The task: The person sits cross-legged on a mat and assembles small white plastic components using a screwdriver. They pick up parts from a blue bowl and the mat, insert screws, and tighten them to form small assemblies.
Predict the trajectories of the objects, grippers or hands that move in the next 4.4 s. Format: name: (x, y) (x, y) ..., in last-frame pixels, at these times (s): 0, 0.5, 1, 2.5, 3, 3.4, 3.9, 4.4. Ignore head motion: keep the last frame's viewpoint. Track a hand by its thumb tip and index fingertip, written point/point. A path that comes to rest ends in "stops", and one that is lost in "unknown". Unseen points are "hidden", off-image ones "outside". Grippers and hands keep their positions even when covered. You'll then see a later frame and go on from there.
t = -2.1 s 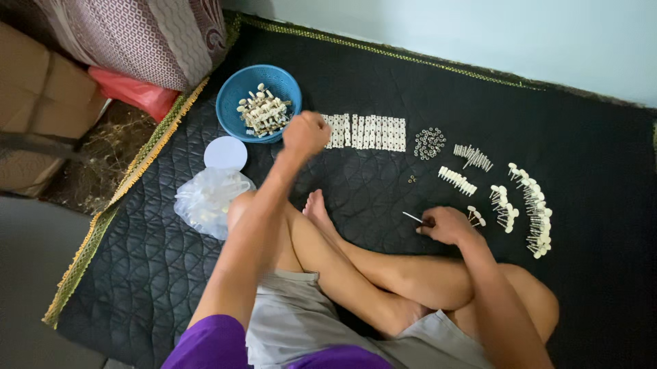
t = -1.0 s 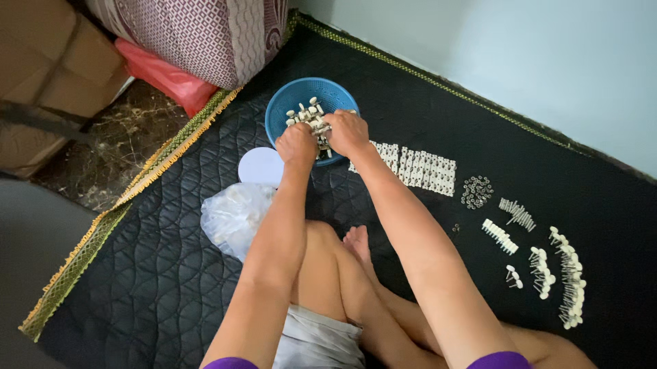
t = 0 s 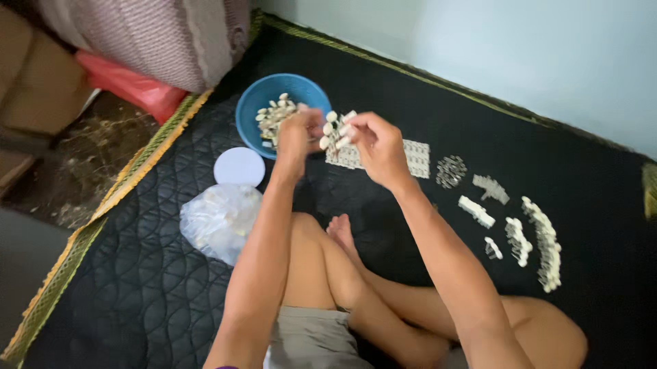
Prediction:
small dark-handled screwdriver: hidden (437, 258) (437, 258) (437, 258) (437, 258) (444, 258) (460, 242) (449, 252)
metal tuner strip with white pegs: (336, 133) (458, 252) (444, 258) (447, 250) (436, 241) (428, 241) (416, 234) (414, 237)
left hand: (308, 108)/(325, 119) (461, 254)/(465, 216) (451, 255)/(451, 234) (451, 261)/(448, 232) (437, 250)/(443, 233) (432, 241)/(435, 236) (415, 230)/(421, 232) (416, 231)/(411, 233)
right hand: (349, 129)/(345, 123) (470, 252)/(467, 240) (447, 257)/(443, 246) (449, 258)/(448, 245) (462, 251)/(463, 243) (451, 271)/(457, 254) (460, 261)/(467, 254) (452, 263)/(456, 257)

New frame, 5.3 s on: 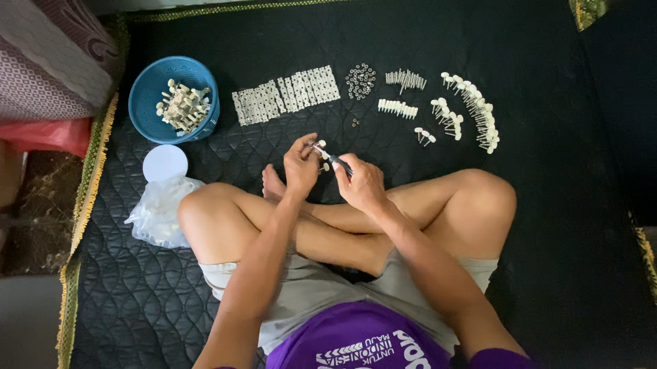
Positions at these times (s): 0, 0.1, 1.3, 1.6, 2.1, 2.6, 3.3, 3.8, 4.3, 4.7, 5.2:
left hand: (317, 151)/(316, 136) (316, 152)/(316, 134) (318, 153)/(318, 137) (315, 153)/(318, 137) (321, 153)/(323, 141) stops
right hand: (337, 165)/(341, 161) (337, 166)/(340, 162) (340, 166)/(341, 162) (338, 166)/(336, 167) (341, 167)/(329, 175) (341, 174)/(337, 159) (347, 159)/(353, 168) (340, 164)/(345, 162) (337, 165)/(338, 161) (343, 156)/(346, 159) (342, 158)/(346, 161)

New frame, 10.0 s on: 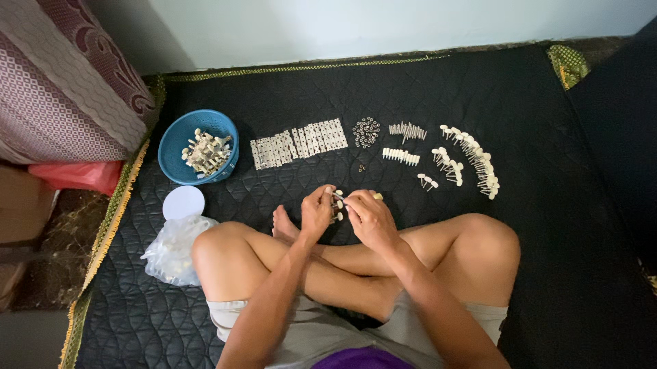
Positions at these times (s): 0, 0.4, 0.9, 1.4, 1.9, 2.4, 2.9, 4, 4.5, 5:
small dark-handled screwdriver: (346, 204) (345, 199) (373, 187) (376, 187) (408, 136) (399, 140) (401, 136) (344, 200) (366, 169) (362, 140)
metal tuner strip with white pegs: (335, 205) (335, 206) (336, 213) (335, 212) (340, 209) (340, 206) (341, 204) (344, 216) (343, 213) (342, 209)
white plastic roller post: hidden hidden (344, 196) (352, 194) (405, 145) hidden hidden (397, 159) stops
left hand: (328, 190)/(336, 187) (324, 188)/(334, 187) (331, 191)/(340, 191) (331, 189)/(343, 189) (335, 186)/(346, 188) (337, 184)/(348, 186) (334, 183)/(344, 184) (339, 196)/(346, 195) (340, 197)/(347, 196) (345, 199)/(348, 194)
right hand: (348, 207)/(344, 203) (355, 207)/(347, 196) (360, 198)/(365, 198) (355, 195)/(354, 195) (409, 139)/(410, 136) (402, 146)/(402, 142) (403, 142)/(403, 136) (346, 201)/(340, 196) (355, 181)/(353, 178) (363, 147)/(363, 141)

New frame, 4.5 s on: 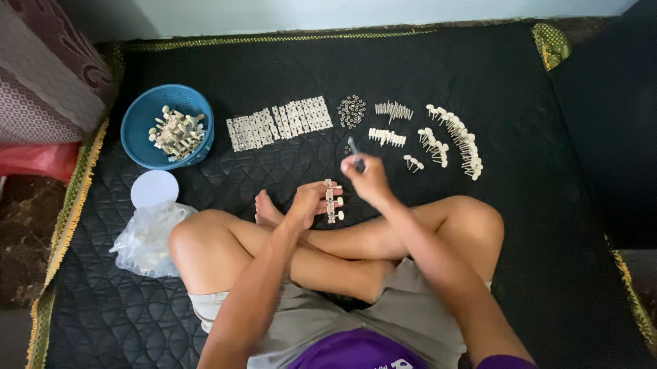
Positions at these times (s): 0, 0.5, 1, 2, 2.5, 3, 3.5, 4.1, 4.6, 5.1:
small dark-handled screwdriver: (356, 155) (349, 122) (345, 122) (352, 174) (351, 172) (536, 120) (504, 163) (495, 163) (510, 153) (362, 178)
metal tuner strip with white pegs: (332, 201) (330, 196) (331, 195) (337, 193) (337, 194) (334, 191) (333, 192) (334, 193) (333, 192) (335, 188)
white-headed tuning key with metal shaft: (338, 187) (334, 181) (334, 178) (343, 179) (422, 152) (514, 122) (490, 178) (487, 180) stops
left hand: (328, 184)/(336, 183) (334, 186)/(336, 181) (332, 185)/(336, 180) (342, 188)/(341, 173) (340, 192)/(341, 177) (336, 188)/(337, 178) (340, 192)/(339, 181) stops
right hand: (344, 167)/(342, 165) (350, 129)/(350, 123) (345, 128)/(348, 124) (342, 180)/(339, 173) (349, 175)/(347, 167) (509, 125)/(509, 121) (493, 180)/(497, 179) (486, 181)/(495, 175) (499, 164)/(508, 165) (359, 184)/(358, 177)

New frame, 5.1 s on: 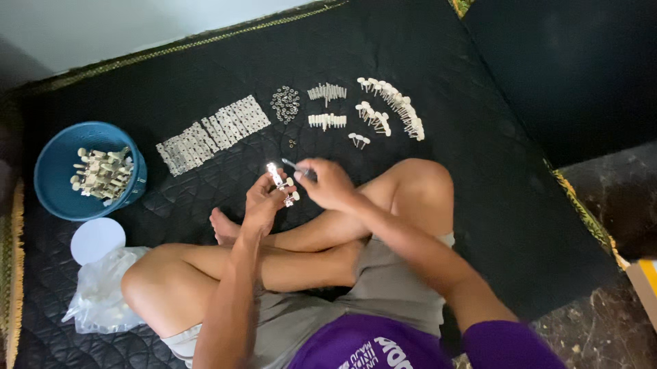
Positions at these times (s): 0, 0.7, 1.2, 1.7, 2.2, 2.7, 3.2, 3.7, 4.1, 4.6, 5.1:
small dark-handled screwdriver: (299, 168) (304, 161) (299, 165) (285, 186) (281, 188) (280, 191) (287, 197) (292, 192) stops
metal tuner strip with white pegs: (280, 184) (279, 177) (277, 181) (261, 180) (261, 180) (261, 180) (266, 181) stops
left hand: (287, 191)/(281, 172) (286, 187)/(276, 167) (282, 185)/(279, 171) (268, 184)/(264, 171) (268, 186)/(263, 172) (267, 187)/(263, 172) (267, 189)/(269, 173) (278, 190)/(274, 177) (274, 187)/(272, 173) stops
right hand: (297, 175)/(296, 169) (290, 174)/(286, 172) (286, 176)/(283, 172) (287, 192)/(287, 182) (285, 194)/(284, 186) (287, 198)/(282, 187) (289, 194)/(283, 205) (296, 198)/(289, 187) (293, 194)/(288, 182) (291, 194)/(291, 184) (293, 191)/(293, 188)

